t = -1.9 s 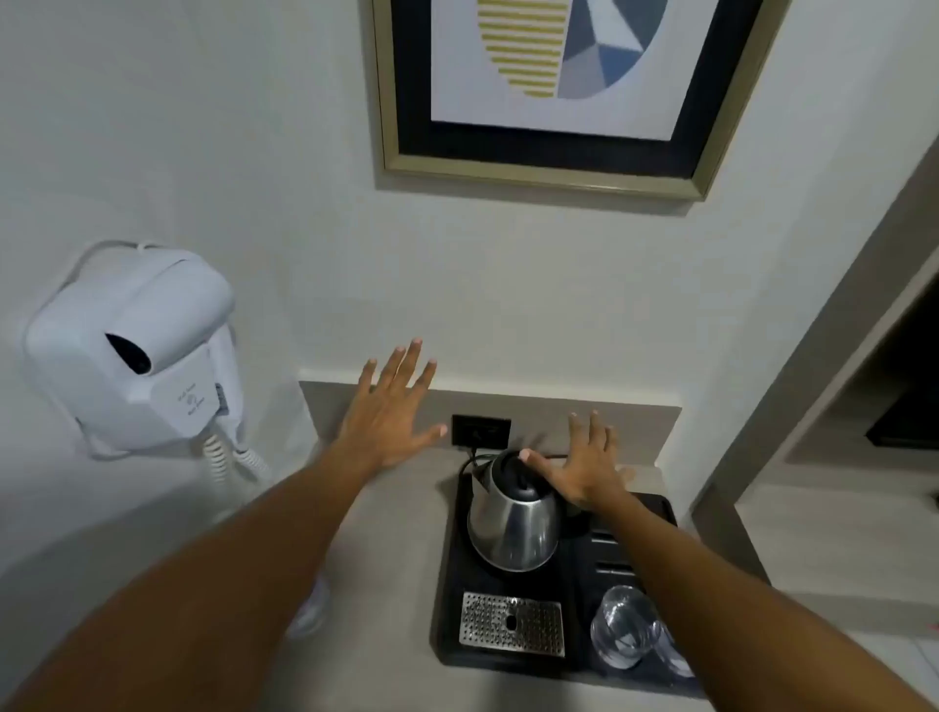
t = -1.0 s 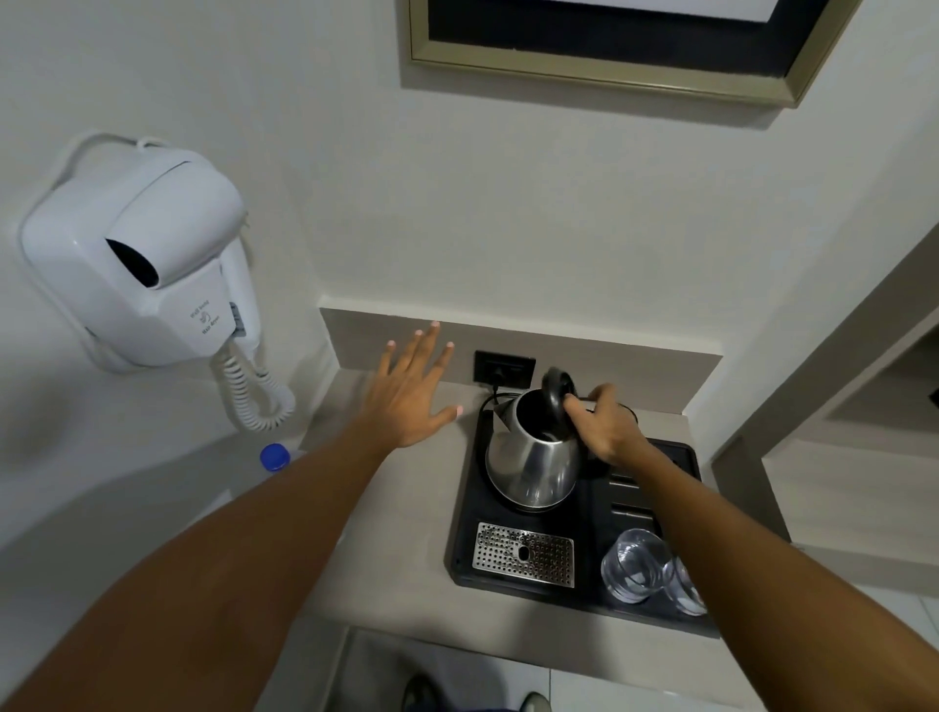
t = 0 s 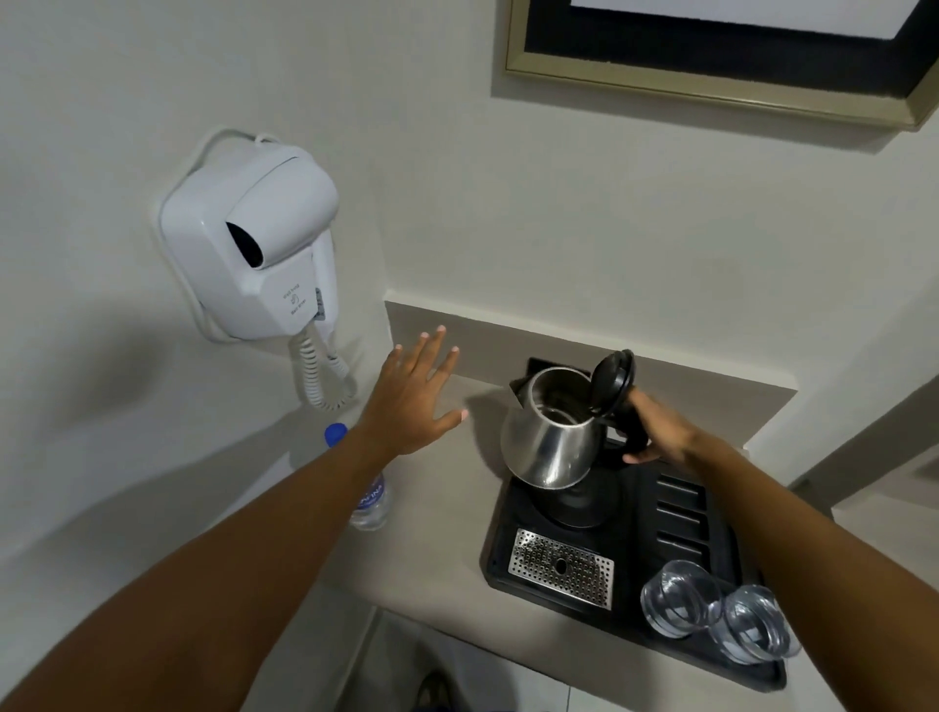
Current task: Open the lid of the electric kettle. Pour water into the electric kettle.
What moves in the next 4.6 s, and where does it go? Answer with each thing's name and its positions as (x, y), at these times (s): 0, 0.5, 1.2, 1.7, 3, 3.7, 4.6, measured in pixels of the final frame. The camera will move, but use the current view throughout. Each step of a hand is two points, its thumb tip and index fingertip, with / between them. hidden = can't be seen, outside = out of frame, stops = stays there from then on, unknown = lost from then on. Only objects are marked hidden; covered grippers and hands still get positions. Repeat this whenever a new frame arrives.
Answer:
stainless steel electric kettle: (555, 432) (446, 433) (440, 438) (440, 438) (439, 432) (448, 431) (448, 431)
clear plastic water bottle with blue label: (364, 490) (364, 490) (364, 490) (364, 490) (348, 454) (369, 476) (366, 480)
blue bottle cap: (336, 435) (335, 436) (334, 438) (385, 445) (404, 534) stops
left hand: (461, 409)/(449, 350) (397, 418)/(378, 362) (339, 438)/(332, 423) (395, 446)/(385, 434) (388, 468)/(352, 439) (410, 476)/(401, 451) (411, 479)/(397, 450)
right hand: (609, 382)/(599, 403) (479, 386)/(480, 410) (474, 393)/(475, 418) (474, 395)/(475, 417) (479, 399)/(478, 418) stops

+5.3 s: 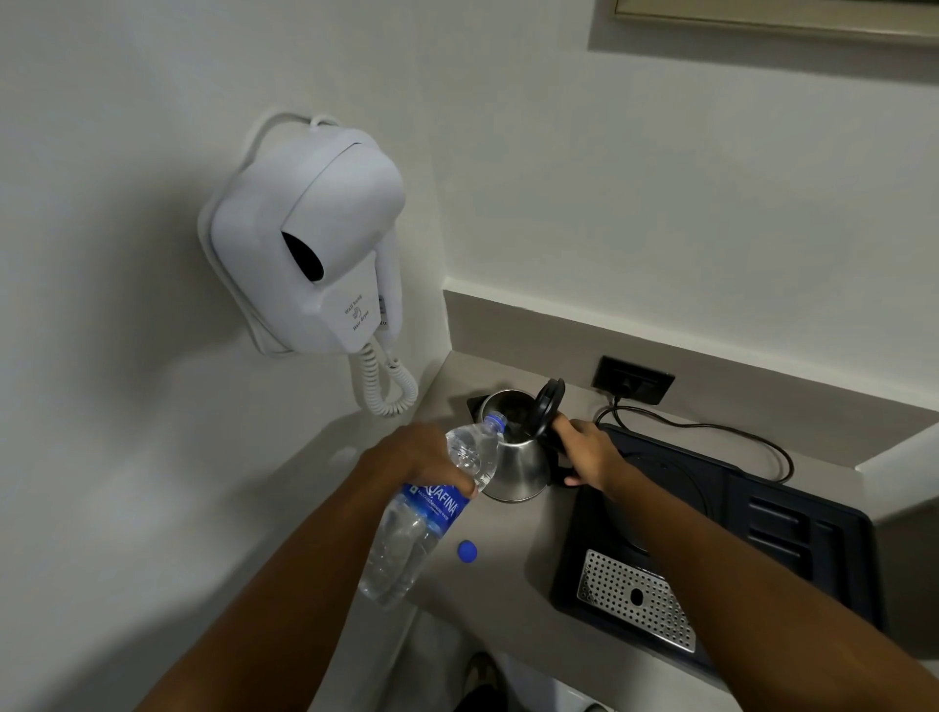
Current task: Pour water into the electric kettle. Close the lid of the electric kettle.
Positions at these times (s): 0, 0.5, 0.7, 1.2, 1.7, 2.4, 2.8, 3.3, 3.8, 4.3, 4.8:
clear plastic water bottle with blue label: (433, 506) (436, 504) (438, 499) (405, 482) stops
blue bottle cap: (467, 551) (467, 551) (467, 551) (467, 551) (467, 551) (461, 490) (392, 445) stops
left hand: (478, 500)/(459, 462) (479, 497)/(458, 461) (478, 492)/(460, 455) (440, 496)/(399, 449) (468, 585)/(440, 553) (461, 498)/(460, 473) (392, 457)/(385, 434) (394, 455)/(382, 435) (400, 457)/(382, 444) (412, 452)/(382, 440) (521, 448)/(504, 388)
right hand: (548, 410)/(548, 438) (547, 410)/(547, 437) (547, 412)/(548, 437) (547, 411)/(549, 436) (551, 411)/(548, 434) (551, 412)/(549, 430) (551, 411)/(550, 430) (548, 408)/(548, 432) (549, 411)/(550, 435) (550, 411)/(551, 434) (520, 401)/(546, 435)

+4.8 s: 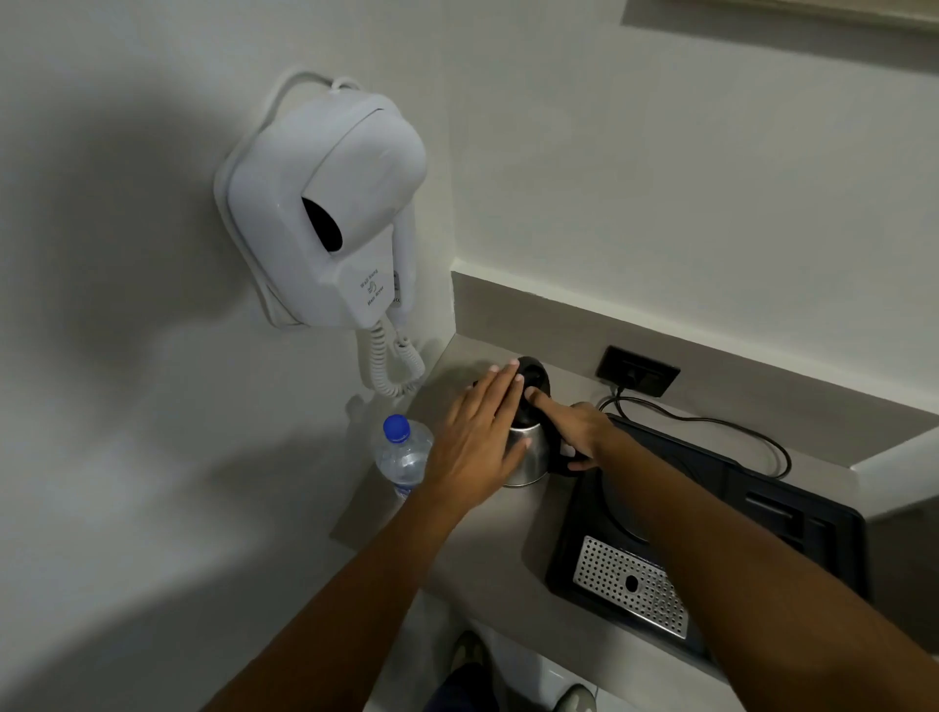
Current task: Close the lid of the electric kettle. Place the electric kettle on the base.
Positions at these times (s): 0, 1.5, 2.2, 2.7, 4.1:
stainless steel electric kettle: (522, 433) (677, 472) (692, 484) (718, 491) (688, 498)
left hand: (528, 433)/(514, 373) (684, 457)/(672, 403) (713, 463)/(689, 404) (744, 471)/(718, 412) (710, 475)/(689, 407)
right hand: (528, 386)/(550, 422) (734, 456)/(733, 468) (703, 432)/(737, 449) (761, 445)/(777, 466) (786, 466)/(776, 475)

